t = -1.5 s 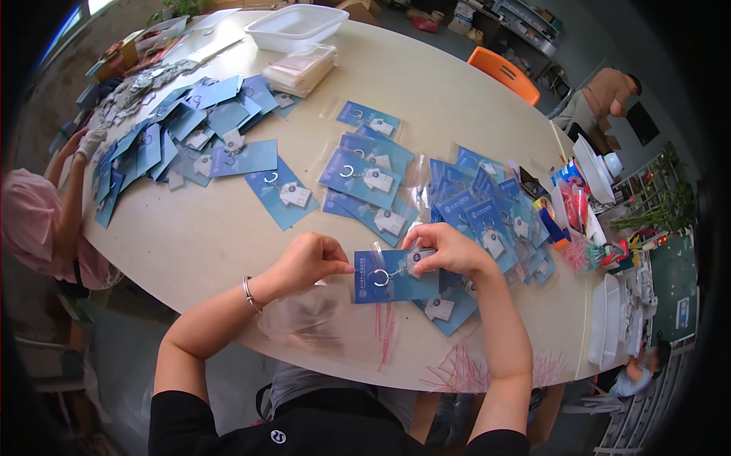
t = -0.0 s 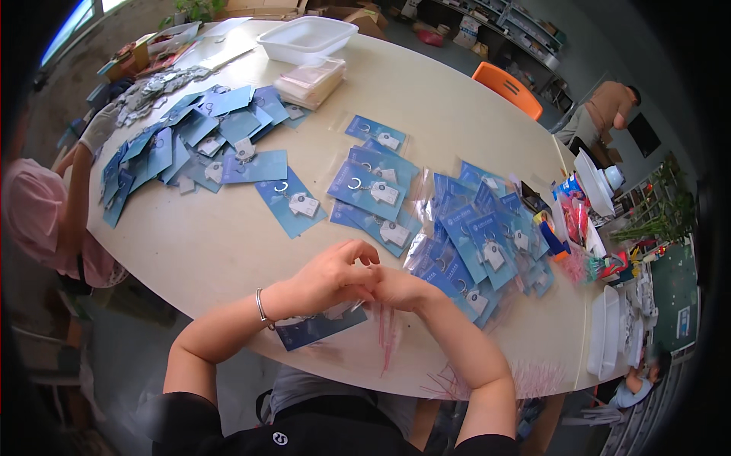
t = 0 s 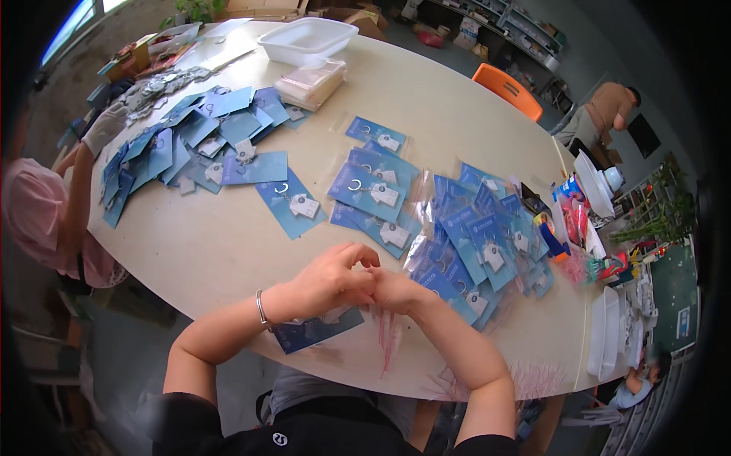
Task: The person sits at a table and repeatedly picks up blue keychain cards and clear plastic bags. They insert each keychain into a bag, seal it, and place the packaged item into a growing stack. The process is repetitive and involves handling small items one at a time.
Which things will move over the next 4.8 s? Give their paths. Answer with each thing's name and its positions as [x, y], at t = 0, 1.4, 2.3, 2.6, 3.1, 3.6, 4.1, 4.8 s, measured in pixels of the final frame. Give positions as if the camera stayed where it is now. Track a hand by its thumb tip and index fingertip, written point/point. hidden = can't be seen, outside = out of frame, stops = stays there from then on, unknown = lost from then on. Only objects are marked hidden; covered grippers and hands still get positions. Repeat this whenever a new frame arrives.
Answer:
blue keychain card: [319, 325] hidden [371, 209] stops
blue keychain card: [291, 202] [360, 202] [395, 282] [392, 272] [396, 268] [361, 276] [347, 285] [335, 289]
clear plastic bag: [316, 327] hidden [369, 208] stops
clear plastic bag: hidden [335, 316] [325, 298] [324, 291] [326, 285] [325, 289] [334, 289] [331, 290]
left hand: [367, 299]/[368, 290] [355, 285]/[353, 280] [352, 276]/[346, 270] [350, 270]/[339, 267] [348, 268]/[335, 268] [350, 261]/[346, 254] [351, 267]/[348, 260] [355, 264]/[350, 255]
right hand: [350, 290]/[350, 297] [370, 212]/[388, 208] [404, 283]/[406, 268] [401, 276]/[404, 260] [405, 271]/[403, 254] [365, 264]/[358, 242] [366, 265]/[356, 240] [360, 272]/[353, 269]

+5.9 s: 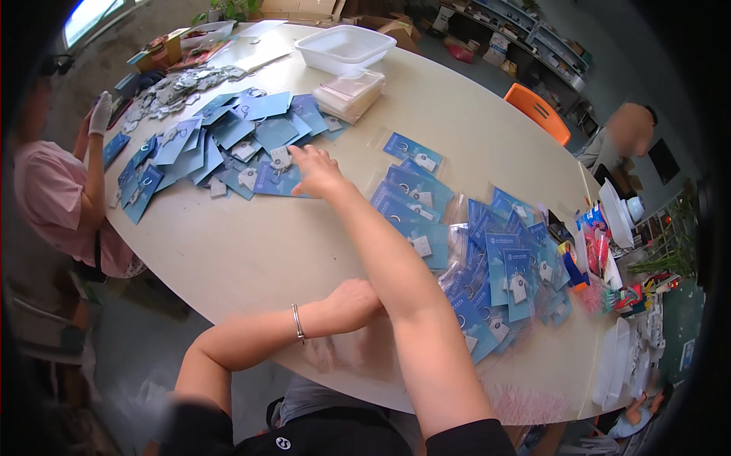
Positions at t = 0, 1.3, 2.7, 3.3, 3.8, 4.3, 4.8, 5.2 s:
blue keychain card: [286, 179] [306, 237] [456, 287] [429, 301] [414, 303] [427, 309] [411, 305] [413, 282]
clear plastic bag: hidden [366, 332] [370, 306] [367, 312] [371, 313] [375, 308] [396, 303] [409, 281]
left hand: [382, 309]/[387, 302] [390, 299]/[395, 295] [385, 286]/[378, 285] [387, 293]/[387, 283] [398, 287]/[398, 284] [413, 286]/[411, 280] [431, 284]/[430, 277] [457, 268]/[457, 263]
right hand: [300, 196]/[292, 155] [313, 249]/[332, 222] [467, 293]/[462, 275] [437, 297]/[426, 277] [421, 298]/[405, 268] [438, 306]/[423, 261] [450, 303]/[434, 274] [433, 274]/[431, 269]

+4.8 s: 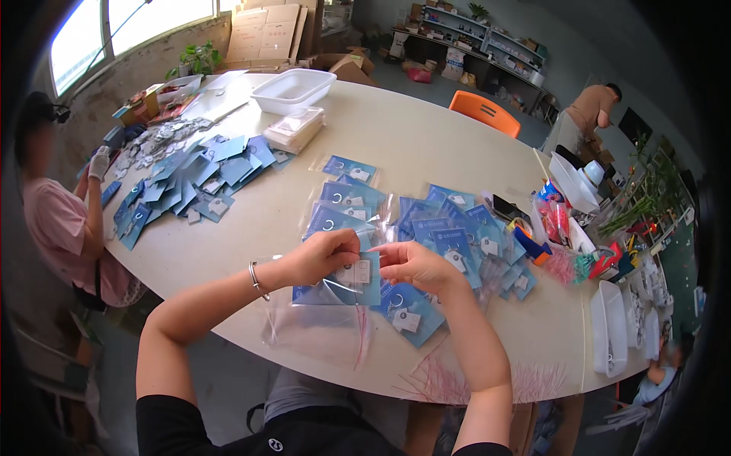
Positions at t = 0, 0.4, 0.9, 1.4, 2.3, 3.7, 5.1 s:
blue keychain card: [337, 279] [342, 264] [322, 246] stops
clear plastic bag: [326, 280] [340, 265] [323, 246] stops
thin stack of clear plastic bags: [315, 332] [315, 332] [307, 342] [285, 369] [282, 345] [350, 142] [350, 142]
left hand: [354, 262]/[354, 257] [380, 248]/[380, 244] [295, 305]/[291, 306] [273, 360]/[279, 366] [269, 339]/[273, 337] [264, 204]/[259, 171] [294, 199]/[290, 180]
right hand: [375, 277]/[362, 257] [365, 259]/[364, 256] [313, 372]/[313, 320] [319, 374]/[302, 357] [302, 371]/[308, 349] [295, 339]/[326, 301] [321, 358]/[330, 343]

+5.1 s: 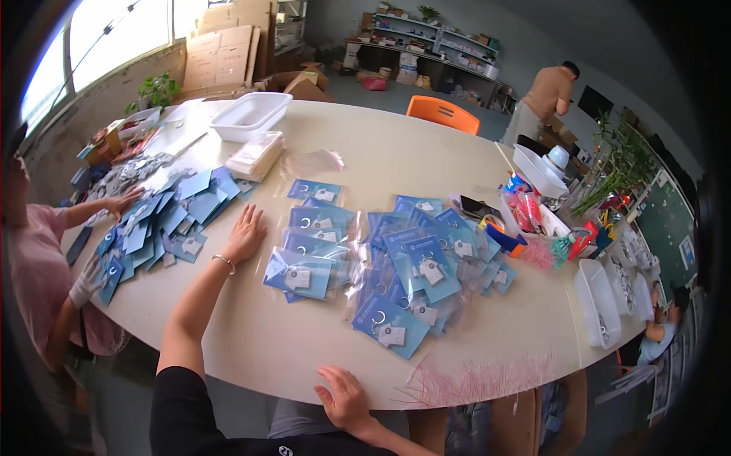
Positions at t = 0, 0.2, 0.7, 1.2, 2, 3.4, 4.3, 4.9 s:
bagged blue keychain card: [314, 190] [314, 190] [314, 190] [312, 191] hidden [306, 273] [326, 347] [327, 345]
bunch of bagged blue keychain cards: [318, 225] [318, 225] [318, 225] [318, 225] [304, 254] [296, 268] [299, 249] [299, 249]
thin pink adhesive backing strip: hidden hidden hidden hidden hidden hidden [346, 384] [333, 412]
left hand: [262, 229]/[255, 209] [277, 191]/[275, 174] [306, 276]/[312, 244] [300, 303]/[321, 321] [306, 268]/[327, 274] [278, 296]/[291, 274] [338, 379]/[346, 342] [328, 381]/[343, 344]
right hand: [315, 385]/[320, 369] [319, 387]/[322, 379] [332, 383]/[332, 374] [327, 198]/[342, 187] [305, 267]/[298, 230] [312, 327]/[311, 287] [359, 384]/[358, 369] [343, 422]/[350, 419]

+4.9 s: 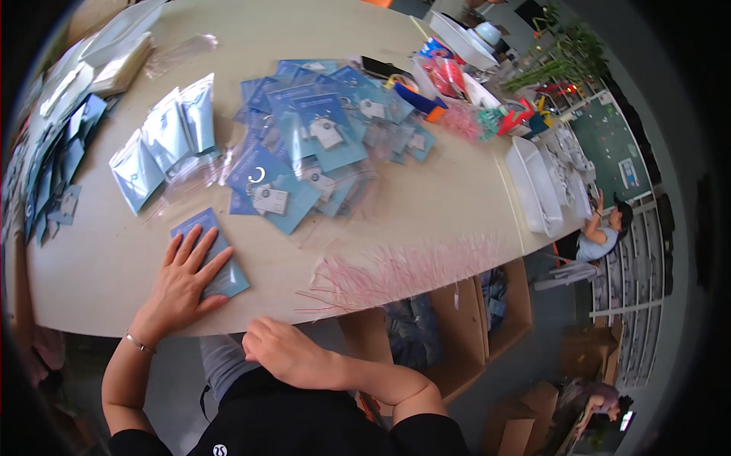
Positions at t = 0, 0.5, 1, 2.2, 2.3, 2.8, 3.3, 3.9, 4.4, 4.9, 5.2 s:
bagged blue keychain card: [210, 255] [202, 256] [202, 256] [227, 277] [229, 281] [224, 279] stops
thin pink adhesive backing strip: [238, 340] [495, 251] [484, 255] hidden hidden hidden hidden hidden hidden hidden hidden
left hand: [225, 300]/[228, 249] [215, 300]/[218, 249] [216, 301]/[218, 249] [219, 351]/[214, 322] [218, 341]/[211, 328] [212, 338]/[210, 333] [211, 342]/[210, 335] [210, 342]/[206, 337] [210, 328]/[203, 324] [208, 326]/[199, 310] [207, 327]/[195, 307]
right hand: [253, 350]/[259, 345] [491, 261]/[487, 264] [481, 271]/[483, 272] [265, 330]/[251, 312] [265, 331]/[255, 314] [254, 339]/[242, 307] [250, 327]/[230, 299] [273, 338]/[252, 319] [258, 322]/[266, 317] stops

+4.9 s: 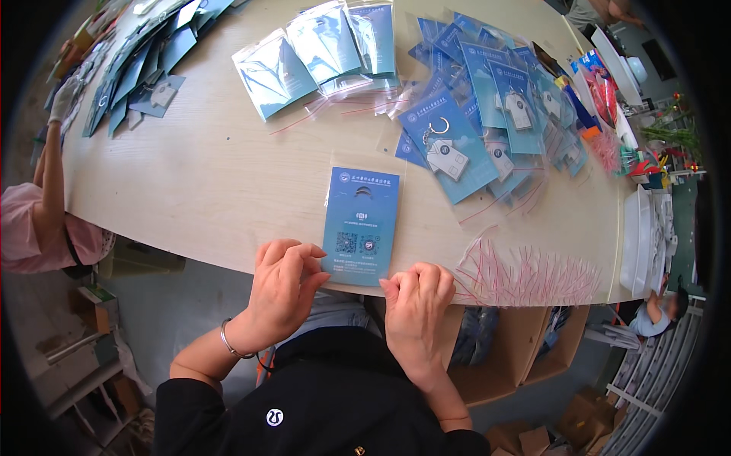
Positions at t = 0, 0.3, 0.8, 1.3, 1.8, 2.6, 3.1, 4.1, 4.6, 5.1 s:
bagged blue keychain card: [361, 226] [359, 226] [352, 217] [278, 199] [240, 155] stops
bagged blue keychain card: [323, 43] [323, 43] [323, 43] [323, 43] [330, 177] [352, 179] [346, 182] [363, 233] [364, 232] [364, 223]
thin pink adhesive backing strip: hidden hidden hidden hidden hidden [358, 306] [496, 286] hidden hidden hidden
left hand: [319, 274]/[319, 256] [317, 275]/[316, 251] [333, 299]/[358, 268] [314, 303]/[311, 248] [299, 243]/[295, 190] [354, 250]/[380, 207] [349, 253]/[378, 211] [325, 294]/[320, 287] [326, 286]/[319, 286] [358, 304]/[382, 273]
right hand: [379, 283]/[396, 281] [377, 282]/[396, 282] [378, 281]/[378, 263] [319, 170]/[319, 127] [329, 283]/[332, 231] [378, 314]/[386, 313] [496, 303]/[498, 302] [389, 289]/[402, 287] [390, 285]/[405, 285] [393, 278]/[407, 278]

